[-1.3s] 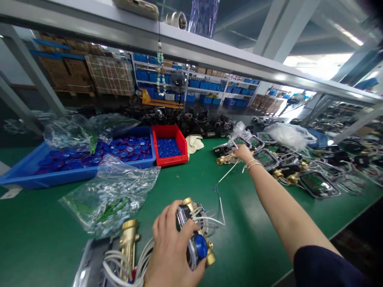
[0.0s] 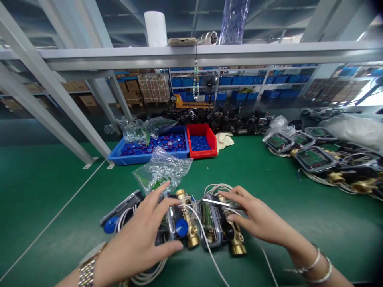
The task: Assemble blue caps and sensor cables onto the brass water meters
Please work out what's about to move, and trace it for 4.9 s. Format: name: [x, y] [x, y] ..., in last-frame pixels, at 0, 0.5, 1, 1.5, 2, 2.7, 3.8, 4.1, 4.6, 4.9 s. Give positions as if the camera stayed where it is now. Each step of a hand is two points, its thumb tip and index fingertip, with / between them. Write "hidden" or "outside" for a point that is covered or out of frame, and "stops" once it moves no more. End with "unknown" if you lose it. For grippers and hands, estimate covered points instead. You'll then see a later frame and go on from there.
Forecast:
steel L-shaped hex key: [220, 204] [294, 209] [299, 220] [309, 268] [310, 261] [286, 254] [283, 242] [260, 226] [241, 224] [235, 224]
round blue cap: hidden hidden hidden [205, 178] [220, 221] [231, 229] [230, 230] [229, 229] stops
left hand: [176, 235]/[178, 203] [183, 145]/[181, 141] [187, 142]/[184, 141] [211, 179]/[207, 170] [230, 235]/[219, 209] [236, 238]/[232, 222] [239, 234]/[236, 226] [235, 232]/[234, 225] [235, 232]/[233, 222] [235, 231]/[233, 220]
right hand: [231, 212]/[220, 194] [283, 204]/[282, 219] [286, 216]/[286, 222] [299, 260]/[278, 242] [302, 253]/[297, 232] [283, 248]/[275, 235] [280, 243]/[270, 236] [263, 228]/[255, 223] [238, 227]/[233, 225] [234, 227]/[233, 229]

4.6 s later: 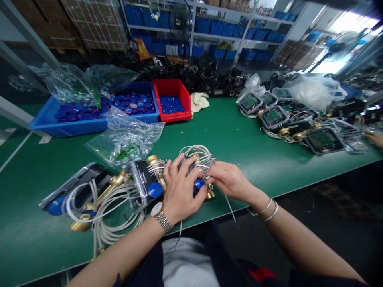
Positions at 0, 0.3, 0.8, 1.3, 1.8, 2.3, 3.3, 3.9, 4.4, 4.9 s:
steel L-shaped hex key: [211, 178] [205, 179] [214, 161] [205, 183] [205, 182] [206, 185] [144, 240] [230, 192] [134, 175] [221, 172]
brass water meter with cable: [196, 176] [196, 177] [196, 178] [195, 177] [195, 176] [195, 176] hidden [194, 176] [196, 186] [196, 177]
right hand: [208, 181]/[204, 180] [205, 181]/[204, 183] [206, 180]/[202, 181] [206, 182]/[205, 183] [208, 181]/[205, 182] [206, 182]/[204, 185] [149, 231]/[156, 225] [244, 207]/[243, 200] [137, 175]/[128, 168] [230, 164]/[230, 167]

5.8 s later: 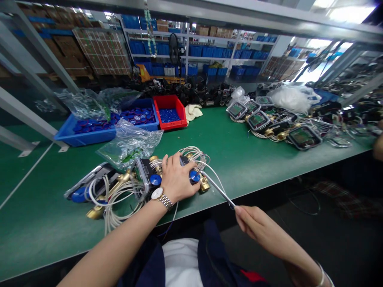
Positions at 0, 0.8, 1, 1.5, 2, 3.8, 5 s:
steel L-shaped hex key: [218, 190] [207, 220] [213, 218] [235, 182] [231, 162] [236, 161] hidden
left hand: [200, 182]/[198, 166] [200, 180]/[194, 167] [199, 182]/[193, 167] [131, 189]/[126, 170] [110, 219]/[72, 203] [157, 86]/[160, 90] [71, 209]/[74, 208]
right hand: [235, 205]/[243, 226] [196, 195]/[208, 225] [203, 202]/[218, 228] [230, 171]/[233, 194] [226, 171]/[228, 176] [229, 168]/[229, 178] unknown

